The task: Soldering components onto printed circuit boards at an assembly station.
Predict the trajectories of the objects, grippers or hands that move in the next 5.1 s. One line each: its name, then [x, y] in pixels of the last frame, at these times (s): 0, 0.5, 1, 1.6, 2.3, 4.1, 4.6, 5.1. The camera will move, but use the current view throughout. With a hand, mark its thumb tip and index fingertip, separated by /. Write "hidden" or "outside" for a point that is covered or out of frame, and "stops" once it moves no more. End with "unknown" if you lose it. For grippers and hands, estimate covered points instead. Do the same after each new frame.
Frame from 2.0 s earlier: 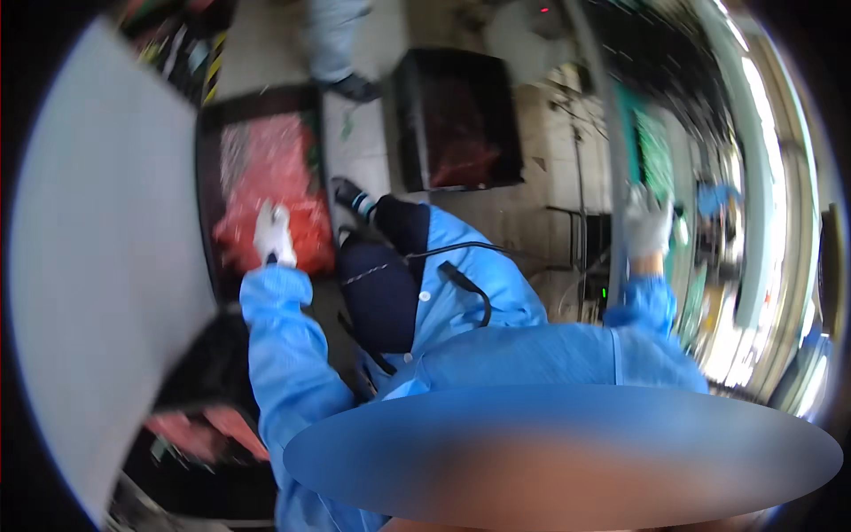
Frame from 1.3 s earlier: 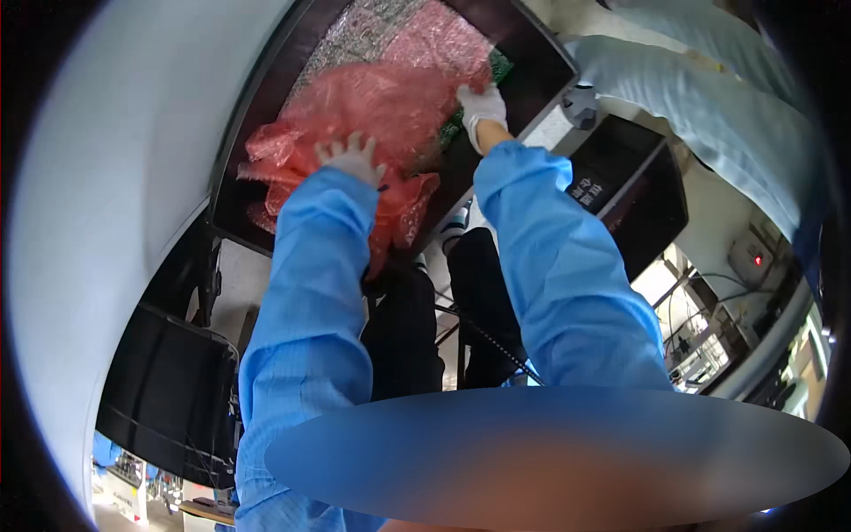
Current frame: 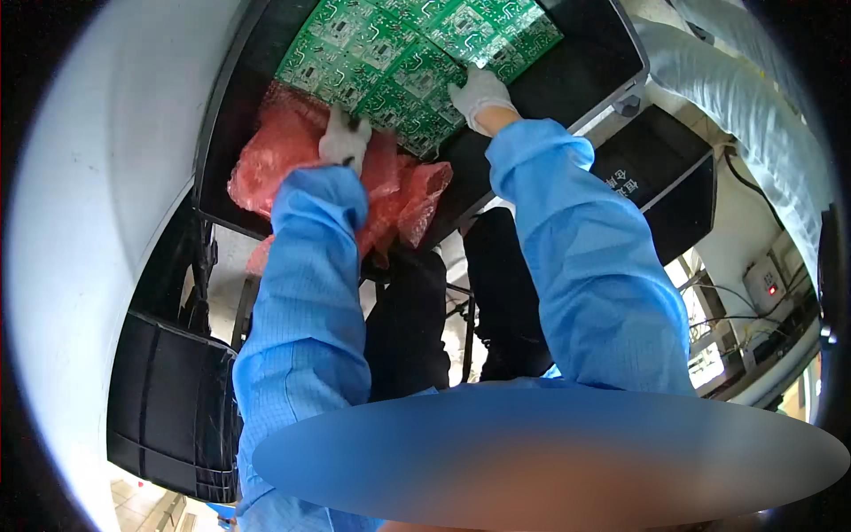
green circuit board panel: [339, 51] [346, 52] [291, 145] [271, 170] [270, 176] [621, 334] [598, 489] [589, 477]
green circuit board panel: [419, 96] [427, 107] [397, 193] [385, 226] [387, 226] [470, 320] [554, 476] [596, 419]
green circuit board panel: [415, 9] [414, 1] [408, 3] [415, 4] outside [557, 391] [515, 410] [510, 394]
green circuit board panel: [499, 29] [509, 28] [503, 36] [503, 38] [514, 32] [531, 447] [481, 430] [479, 431]
left hand: [369, 115]/[348, 101] [363, 95]/[353, 105] [300, 196]/[304, 188] [285, 240]/[293, 221] [286, 239]/[306, 219] [435, 357]/[479, 330] [530, 499]/[542, 487] [561, 454]/[568, 451]
right hand: [449, 86]/[474, 79] [468, 40]/[468, 33] [459, 31]/[430, 27] [458, 37]/[448, 30] outside [518, 405]/[531, 402] [490, 401]/[503, 392] [487, 386]/[499, 391]

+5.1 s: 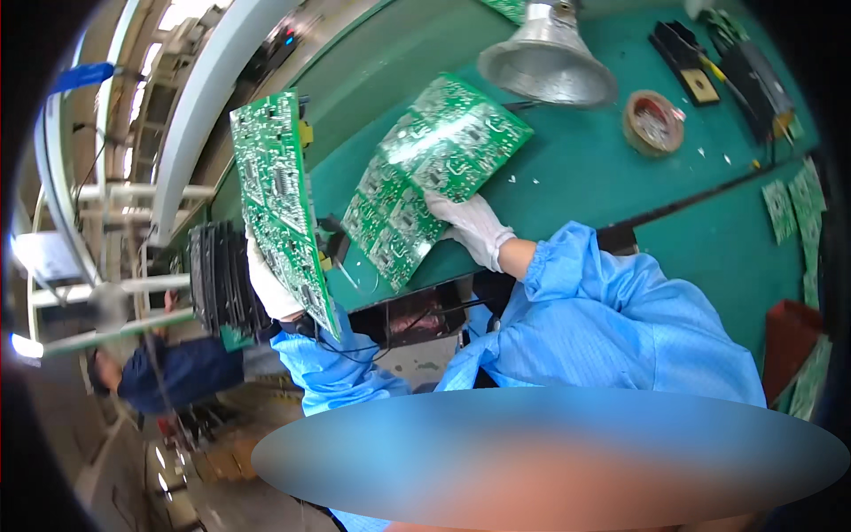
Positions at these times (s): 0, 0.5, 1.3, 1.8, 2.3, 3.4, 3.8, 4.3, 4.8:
green circuit board panel: [224, 160] [250, 107] [367, 53] [388, 66] [377, 140] [375, 108] stops
green circuit board panel: [279, 206] [270, 212] [361, 184] [378, 184] [463, 210] [556, 171] [474, 169] [799, 139] hidden
green circuit board panel: [392, 219] [409, 234] [729, 238] [701, 211] stops
green circuit board panel: [455, 136] [491, 157] [751, 357] [744, 388] [732, 361] stops
left hand: [268, 242]/[267, 229] [262, 224]/[265, 207] [329, 199]/[317, 162] [343, 197]/[341, 163] [365, 192]/[391, 177] [427, 146]/[420, 133] [392, 215]/[419, 179] [444, 205]/[430, 166] [523, 206]/[531, 170]
right hand: [431, 225]/[423, 198] [459, 249]/[459, 225] [742, 339]/[739, 311] [740, 376]/[687, 356] [526, 239]/[511, 210] [613, 181]/[586, 160] [564, 170]/[552, 125] unknown

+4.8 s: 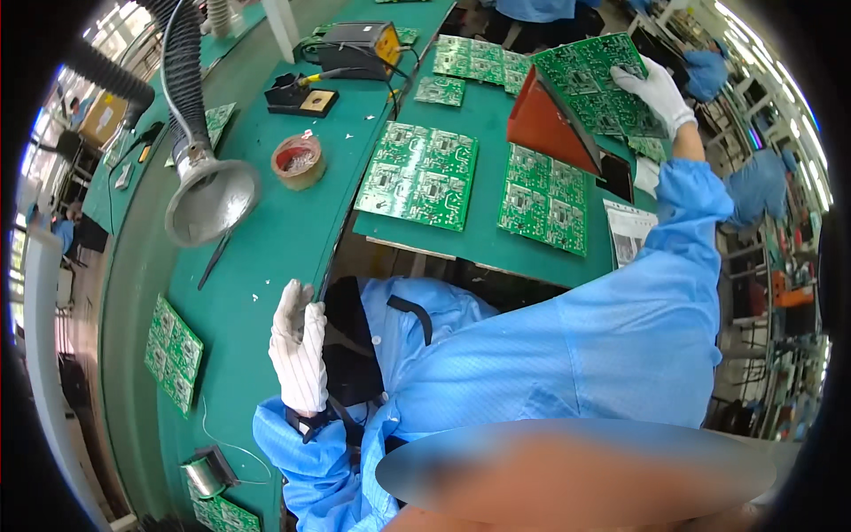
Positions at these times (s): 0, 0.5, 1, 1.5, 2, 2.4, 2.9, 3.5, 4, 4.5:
green circuit board panel: [598, 86] [578, 106] [494, 71] [329, 274] [577, 46] [590, 79] [591, 50] [255, 314] [229, 316] [229, 316]
thin silver solder wire: [250, 455] [250, 455] [250, 455] [250, 455] [250, 455] [250, 455] [250, 455] [250, 455] [211, 468] [183, 323]
left hand: [312, 309]/[294, 284] [346, 302]/[336, 280] [349, 274]/[329, 241] [324, 301]/[302, 274] [341, 285]/[270, 233] [352, 289]/[294, 236] [380, 320]/[351, 278] [201, 392]/[182, 397] [223, 373]/[232, 374] [188, 332]/[198, 330]
right hand: [613, 72]/[611, 60] [600, 117]/[609, 92] [545, 78]/[544, 52] [374, 235]/[309, 152] [597, 50]/[616, 31] [607, 72]/[616, 58] [610, 81]/[621, 65] [249, 302]/[218, 279] [305, 236]/[302, 212] [352, 80]/[340, 82]

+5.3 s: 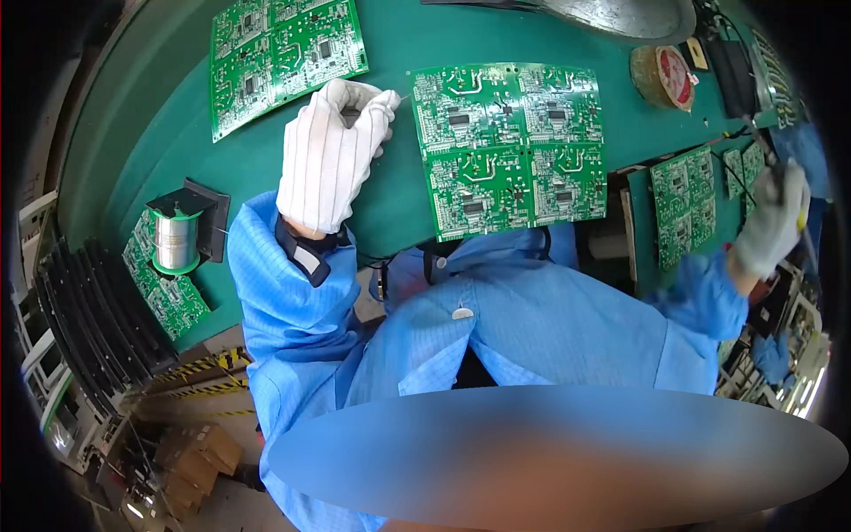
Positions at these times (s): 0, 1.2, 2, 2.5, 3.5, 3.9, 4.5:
green circuit board panel: [512, 146] [512, 146] [515, 147] [521, 147] [521, 147] [519, 145] [489, 123]
yellow and black soldering iron: [795, 206] [642, 200] [654, 177] [605, 135] [606, 130] [677, 161] [654, 165]
thin silver solder wire: [403, 97] hidden [241, 241] [240, 216] [232, 212] [235, 226] [271, 188]
left hand: [384, 100]/[377, 106] [394, 136]/[392, 123] [417, 127]/[399, 126] [450, 105]/[431, 111] [446, 102]/[430, 103] [420, 127]/[407, 132] [407, 89]/[400, 83]
right hand: [787, 195]/[788, 167] [619, 160]/[607, 145] [618, 145]/[609, 115] [537, 118]/[528, 94] [539, 113]/[532, 90] [630, 122]/[608, 89] [640, 134]/[593, 92]

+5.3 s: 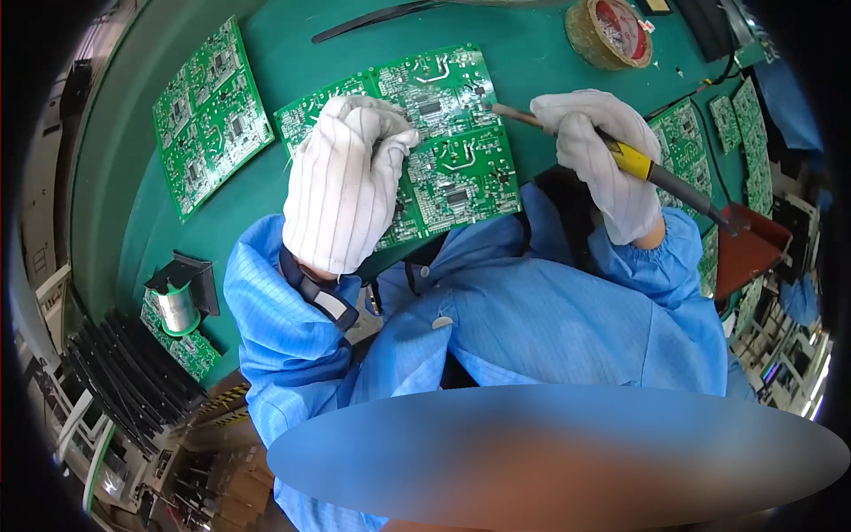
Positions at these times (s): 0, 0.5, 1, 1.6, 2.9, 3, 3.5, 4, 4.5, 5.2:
green circuit board panel: [406, 146] [411, 143] [413, 141] [414, 142] [399, 149] [398, 149] [393, 108] [399, 100] [402, 102] [394, 106]
yellow and black soldering iron: [622, 156] [623, 136] [625, 135] [630, 136] [603, 162] [592, 160] [573, 143] [643, 168] [686, 175] [651, 180]
thin silver solder wire: [283, 186] [279, 186] [281, 186] [280, 181] [233, 323] [232, 320] [241, 296] [246, 284] [247, 285] [226, 326]
left hand: [398, 137]/[397, 132] [406, 123]/[400, 120] [404, 121]/[398, 114] [400, 126]/[396, 117] [297, 238]/[307, 245] [306, 231]/[313, 238] [352, 177]/[351, 169] [399, 170]/[394, 166] [401, 174]/[395, 170] [280, 198]/[290, 192]
right hand: [558, 127]/[543, 103] [574, 102]/[552, 74] [574, 96]/[556, 70] [572, 104]/[559, 77] [557, 129]/[529, 113] [543, 132]/[515, 116] [506, 129]/[485, 104] [599, 129]/[572, 109] [657, 128]/[629, 101] [604, 131]/[567, 105]

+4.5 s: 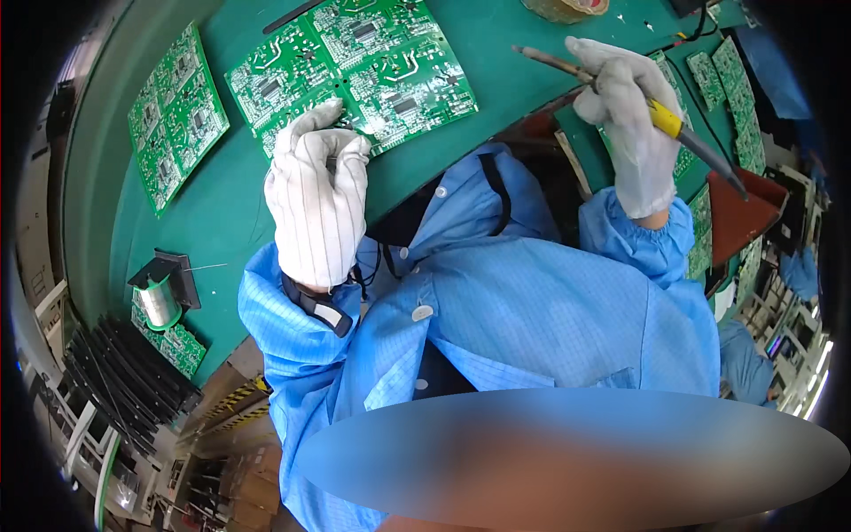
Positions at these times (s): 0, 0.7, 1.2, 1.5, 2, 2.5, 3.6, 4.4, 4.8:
green circuit board panel: [346, 74] [339, 80] [311, 93] [324, 85] [338, 86] [339, 82] [352, 93] [342, 90] [339, 89]
yellow and black soldering iron: [658, 116] [615, 120] [450, 178] [398, 161] [530, 139] [523, 138] [565, 76] [532, 92] [532, 91]
thin silver solder wire: [209, 267] [199, 313] [198, 310] [204, 313] [202, 311] [207, 307] [209, 301] [208, 282] [207, 280]
left hand: [352, 145]/[347, 142] [238, 181]/[253, 178] [257, 183]/[270, 170] [253, 179]/[275, 169] [263, 186]/[280, 176] [280, 179]/[277, 157] [277, 167]/[285, 176] [235, 164]/[251, 153] [234, 163]/[248, 155]
right hand: [617, 67]/[585, 47] [555, 73]/[516, 56] [366, 134]/[336, 112] [342, 129]/[303, 126] [467, 96]/[447, 81] [458, 103]/[436, 81] [478, 48]/[450, 51] [461, 97]/[439, 77] [464, 112]/[440, 85]

